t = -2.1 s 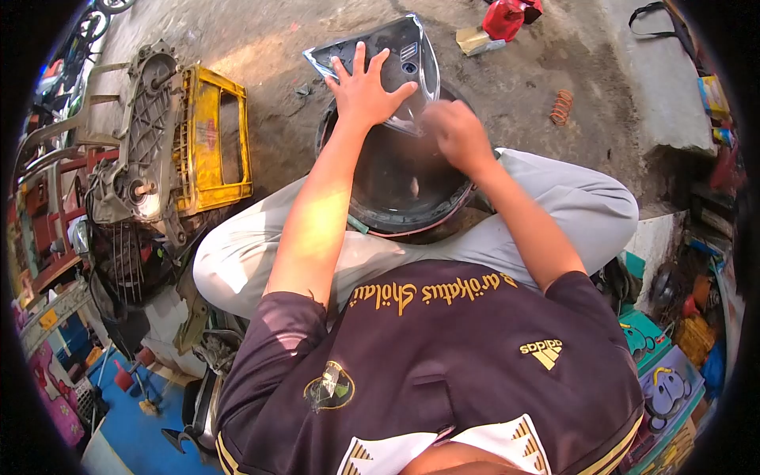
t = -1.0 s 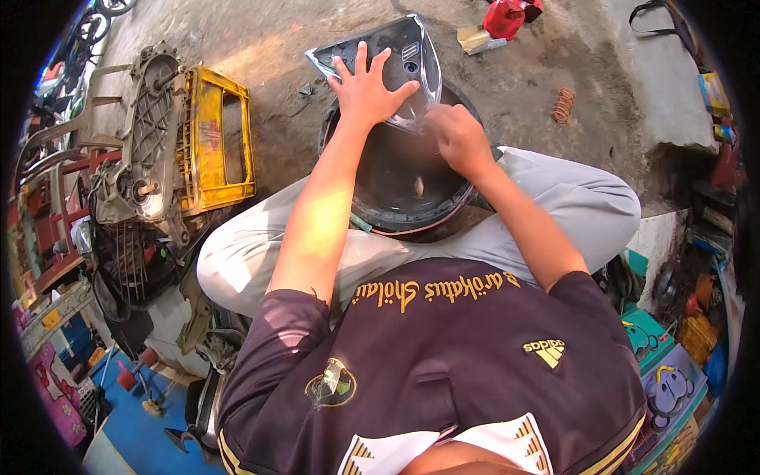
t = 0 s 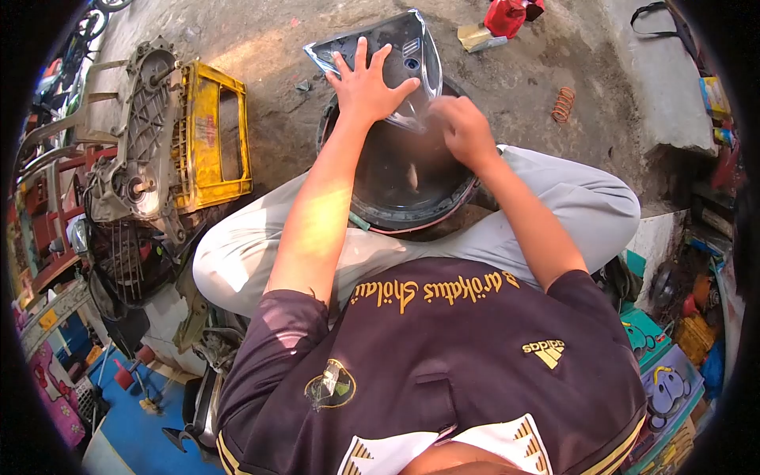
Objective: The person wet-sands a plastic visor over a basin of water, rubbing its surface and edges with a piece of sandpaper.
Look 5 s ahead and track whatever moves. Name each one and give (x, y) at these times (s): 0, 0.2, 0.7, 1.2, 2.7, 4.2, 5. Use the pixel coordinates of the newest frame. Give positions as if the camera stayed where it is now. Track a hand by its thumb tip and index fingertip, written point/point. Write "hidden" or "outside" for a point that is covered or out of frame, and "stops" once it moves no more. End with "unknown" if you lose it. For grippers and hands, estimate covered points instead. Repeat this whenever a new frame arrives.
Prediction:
folded piece of sandpaper: (430, 116) (422, 124) (418, 126) (418, 126) (417, 127) (422, 123) (416, 130)
right hand: (440, 123)/(433, 107) (434, 132)/(426, 121) (431, 134)/(423, 121) (431, 136)/(423, 124) (435, 134)/(426, 120) (435, 134)/(426, 116) (432, 141)/(420, 123)

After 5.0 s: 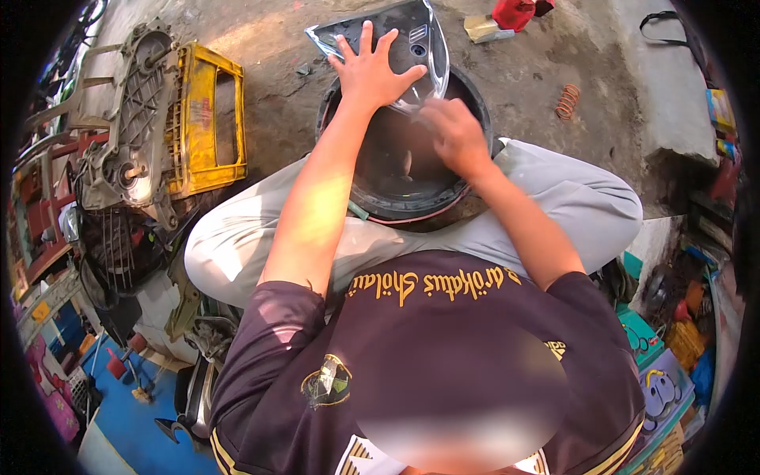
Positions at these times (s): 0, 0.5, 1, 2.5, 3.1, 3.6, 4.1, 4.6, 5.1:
folded piece of sandpaper: (420, 118) (433, 112) (433, 112) (417, 124) (417, 117) (418, 124) (420, 120) (423, 117) (435, 107)
right hand: (436, 130)/(425, 111) (441, 118)/(431, 102) (440, 122)/(434, 101) (431, 134)/(420, 119) (436, 128)/(426, 109) (435, 131)/(425, 116) (437, 132)/(426, 117) (437, 126)/(430, 107) (443, 116)/(436, 100)

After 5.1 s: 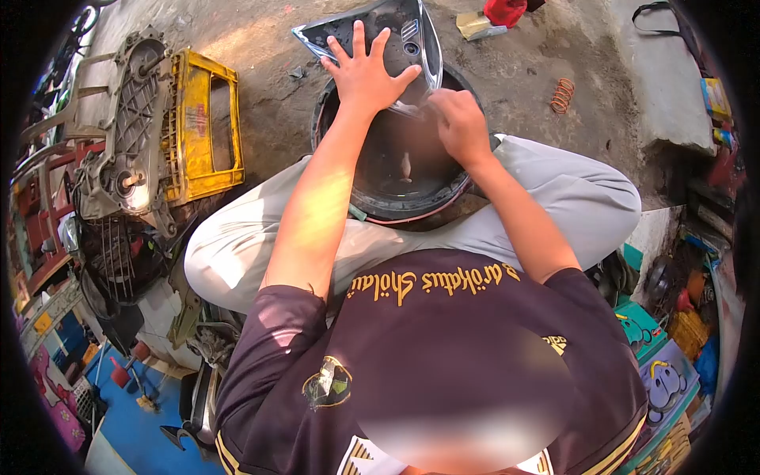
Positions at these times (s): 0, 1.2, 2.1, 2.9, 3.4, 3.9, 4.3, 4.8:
folded piece of sandpaper: (430, 106) (413, 123) (424, 115) (416, 121) (415, 122) (423, 115) (422, 116) (416, 126)
right hand: (438, 114)/(430, 98) (427, 132)/(418, 118) (431, 123)/(424, 109) (431, 128)/(423, 116) (435, 125)/(428, 111) (438, 124)/(428, 109) (432, 128)/(425, 115) (430, 136)/(420, 122)

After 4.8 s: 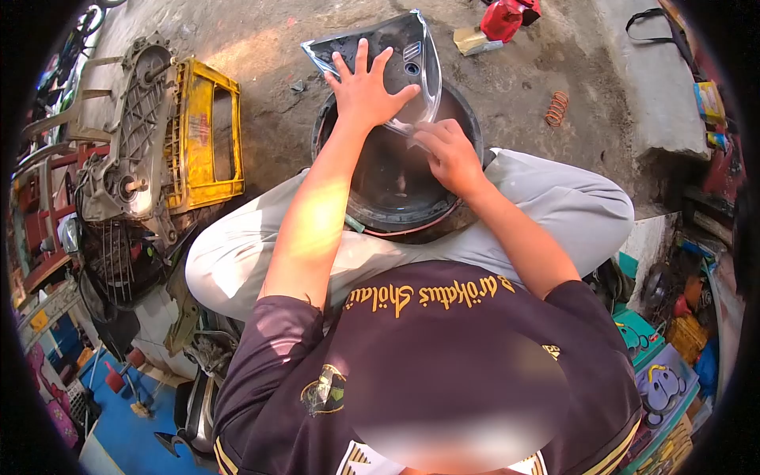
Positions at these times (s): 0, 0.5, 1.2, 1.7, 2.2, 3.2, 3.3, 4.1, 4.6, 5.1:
folded piece of sandpaper: (413, 140) (420, 128) (418, 127) (412, 141) (417, 129) (433, 116) (411, 135) (424, 123) (432, 118) (434, 121)
right hand: (427, 150)/(417, 137) (433, 138)/(422, 124) (434, 139)/(423, 123) (429, 154)/(414, 136) (431, 139)/(423, 123) (444, 129)/(434, 108) (435, 142)/(422, 124) (437, 136)/(428, 115) (440, 132)/(431, 111) (442, 133)/(435, 114)

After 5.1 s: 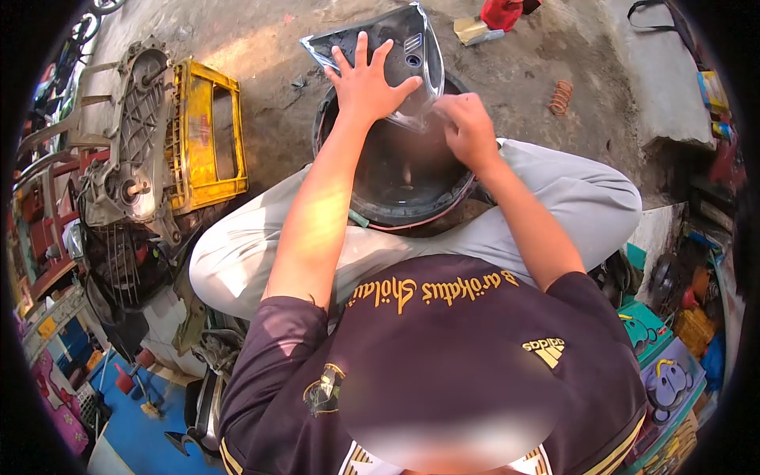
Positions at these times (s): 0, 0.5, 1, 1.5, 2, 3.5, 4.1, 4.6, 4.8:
black plastic visor with chrome trim: (389, 59) (391, 59) (407, 76) (407, 83) (406, 82) (396, 81) (399, 74) stops
folded piece of sandpaper: (436, 112) (429, 122) (464, 130) hidden hidden (473, 84) (435, 122) (427, 130) (449, 106)
left hand: (415, 83)/(385, 41) (416, 87)/(390, 42) (424, 121)/(410, 71) (406, 133)/(407, 91) (408, 134)/(407, 90) (398, 116)/(380, 63) (400, 114)/(379, 57) stops
right hand: (444, 124)/(436, 105) (435, 134)/(427, 120) (458, 129)/(458, 122) (441, 163)/(435, 157) (439, 169)/(434, 165) (458, 92)/(453, 87) (453, 133)/(437, 109) (446, 138)/(430, 120) (457, 116)/(446, 95)

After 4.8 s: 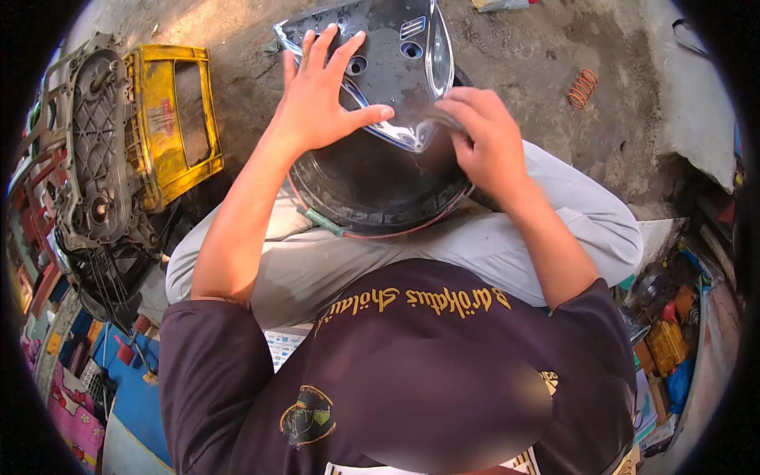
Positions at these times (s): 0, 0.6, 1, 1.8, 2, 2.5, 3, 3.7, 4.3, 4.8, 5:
folded piece of sandpaper: (444, 118) (418, 153) (427, 138) (422, 146) (407, 161) (429, 132) (436, 133) (409, 157) (412, 150) (440, 129) (411, 157)
left hand: (381, 112)/(364, 36) (402, 120)/(398, 48) unknown
right hand: (453, 129)/(442, 105) (441, 163)/(422, 141) (448, 146)/(434, 123) (445, 158)/(427, 133) (434, 173)/(414, 151) (451, 148)/(433, 127) (452, 148)/(433, 119) (437, 168)/(414, 146) (438, 164)/(418, 140) (448, 143)/(438, 114) (439, 165)/(416, 140)

